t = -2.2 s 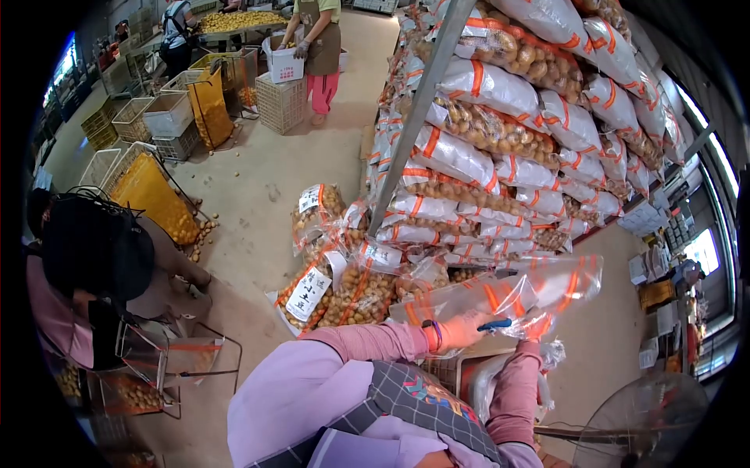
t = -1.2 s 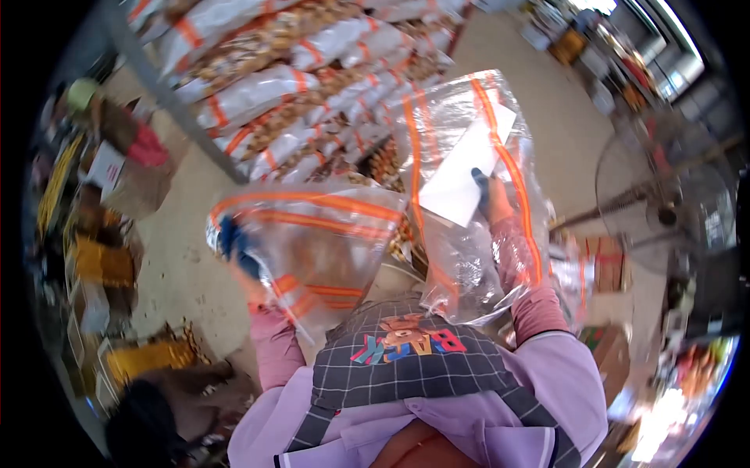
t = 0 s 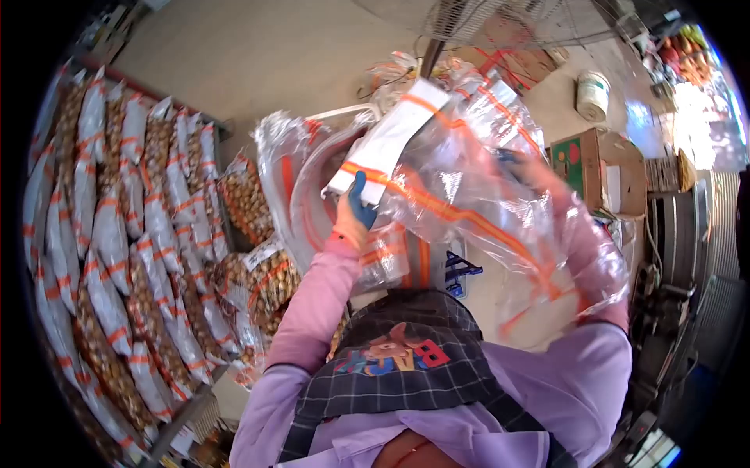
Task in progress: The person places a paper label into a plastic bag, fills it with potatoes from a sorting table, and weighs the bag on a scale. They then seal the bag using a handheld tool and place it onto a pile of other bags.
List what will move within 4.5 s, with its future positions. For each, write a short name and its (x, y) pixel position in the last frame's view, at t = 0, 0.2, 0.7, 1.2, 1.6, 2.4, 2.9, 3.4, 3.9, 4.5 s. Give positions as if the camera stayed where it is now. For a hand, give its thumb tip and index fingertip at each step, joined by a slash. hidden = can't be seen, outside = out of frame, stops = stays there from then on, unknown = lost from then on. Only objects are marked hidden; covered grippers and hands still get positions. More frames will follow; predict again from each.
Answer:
clear plastic bag with orange stripes: (469, 201) (523, 188) (476, 126) stops
clear plastic bag with orange stripes: (384, 255) (433, 223) (416, 222) (277, 353) (289, 454) (251, 333) (261, 347) (303, 422) (319, 425) (287, 404)
white and brown paper liner sheet: (388, 140) (447, 107) (428, 124) hidden hidden hidden hidden hidden hidden hidden
white and brown paper liner sheet: hidden (368, 169) (368, 169) (368, 169) (368, 169) (361, 178) (362, 229) (225, 325) (243, 374) (258, 340)
left hand: (357, 177)/(365, 175) (413, 132)/(417, 132) (404, 185)/(405, 171) (249, 391)/(237, 372) outside/(288, 463) (269, 362)/(254, 349) (287, 360)/(281, 356) (260, 422)/(267, 411) (297, 429)/(281, 426) (280, 416)/(278, 413)
right hand: (508, 168)/(495, 158) (640, 220)/(639, 214) (474, 219)/(479, 202) (275, 376)/(272, 368) (286, 447)/(287, 448) (358, 216)/(351, 204) (338, 245)/(338, 239) (253, 367)/(249, 352) (266, 412)/(260, 402) (256, 403)/(251, 390)

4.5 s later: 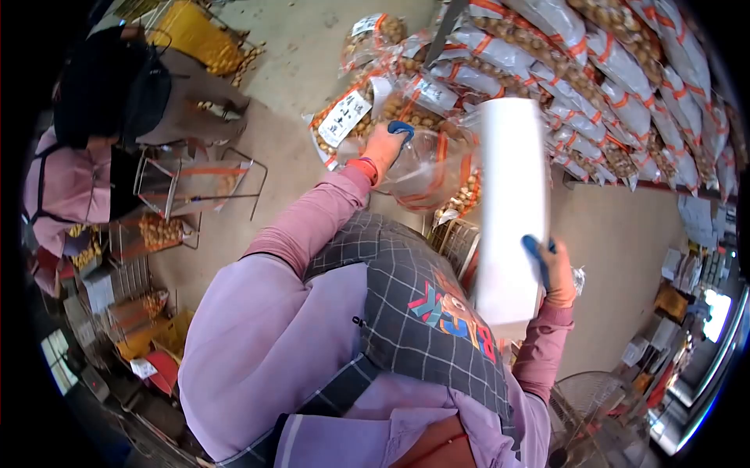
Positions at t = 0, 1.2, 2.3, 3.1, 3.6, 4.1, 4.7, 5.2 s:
clear plastic bag with orange stripes: (424, 166) (485, 201) (553, 263) (545, 389) (481, 421) (444, 455) (380, 432) (321, 433)
white and brown paper liner sheet: (511, 211) (494, 318) (511, 254) (538, 302) (501, 374) hidden hidden hidden
left hand: (408, 136)/(409, 132) (514, 228)/(511, 237) (481, 336)/(485, 336) (529, 328)/(523, 328) (493, 378)/(491, 380) (457, 404)/(462, 402) (383, 424)/(392, 421) (253, 388)/(258, 376)
right hand: (532, 243)/(533, 235) (502, 331)/(515, 316) (525, 264)/(535, 266) (548, 325)/(550, 320) (374, 459)/(373, 457) (329, 215)/(327, 210) (247, 299)/(245, 293) (173, 320)/(174, 313)

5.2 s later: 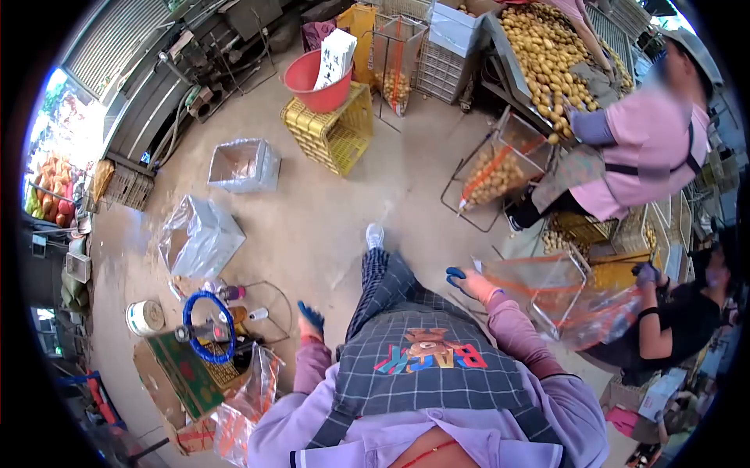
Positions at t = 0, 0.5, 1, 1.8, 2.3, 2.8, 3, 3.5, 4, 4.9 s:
white paper label with black characters: hidden (342, 42) (341, 49) (401, 3) (379, 36) (523, 106) (560, 143) (498, 129) (493, 132) hidden
white paper label with black characters: (335, 58) (347, 31) (351, 35) outside (358, 34) (310, 77) (307, 73) hidden hidden hidden
left hand: (296, 301)/(307, 301) (329, 45)/(330, 56) (335, 52)/(335, 57) (391, 15)/(393, 9) (346, 42)/(350, 41) (306, 95)/(308, 94) (315, 103)/(318, 100) (376, 91)/(369, 92) (387, 119)/(381, 122) (470, 14)/(473, 21)
right hand: (452, 281)/(454, 273) (479, 157)/(479, 164) (433, 56)/(434, 59) (396, 8)/(397, 10) (385, 28)/(381, 33) (544, 118)/(546, 118) (576, 151)/(577, 151) (515, 135)/(515, 134) (516, 132)/(508, 139) (489, 145)/(488, 151)

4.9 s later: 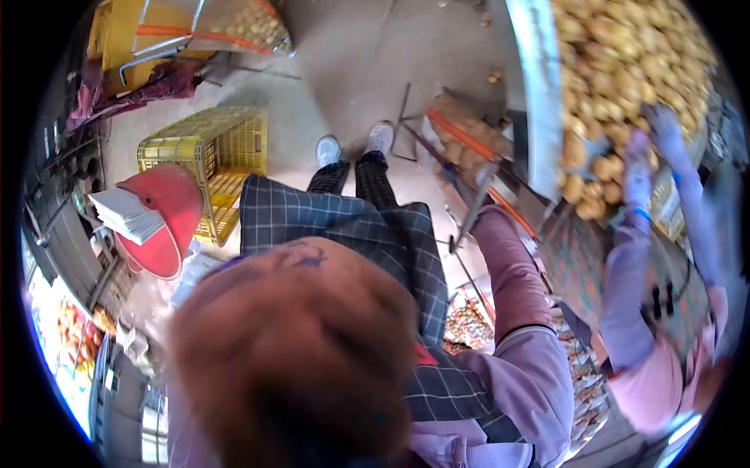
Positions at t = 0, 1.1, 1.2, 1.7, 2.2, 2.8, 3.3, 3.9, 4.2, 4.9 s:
right hand: (451, 161)/(449, 158) (548, 254)/(543, 242) (573, 245)/(568, 232) (645, 159)/(637, 141) (603, 96)/(602, 73) (605, 61)/(616, 61) (628, 76)/(632, 80) (615, 105)/(621, 100) (636, 26)/(643, 24) (613, 72)/(630, 67)

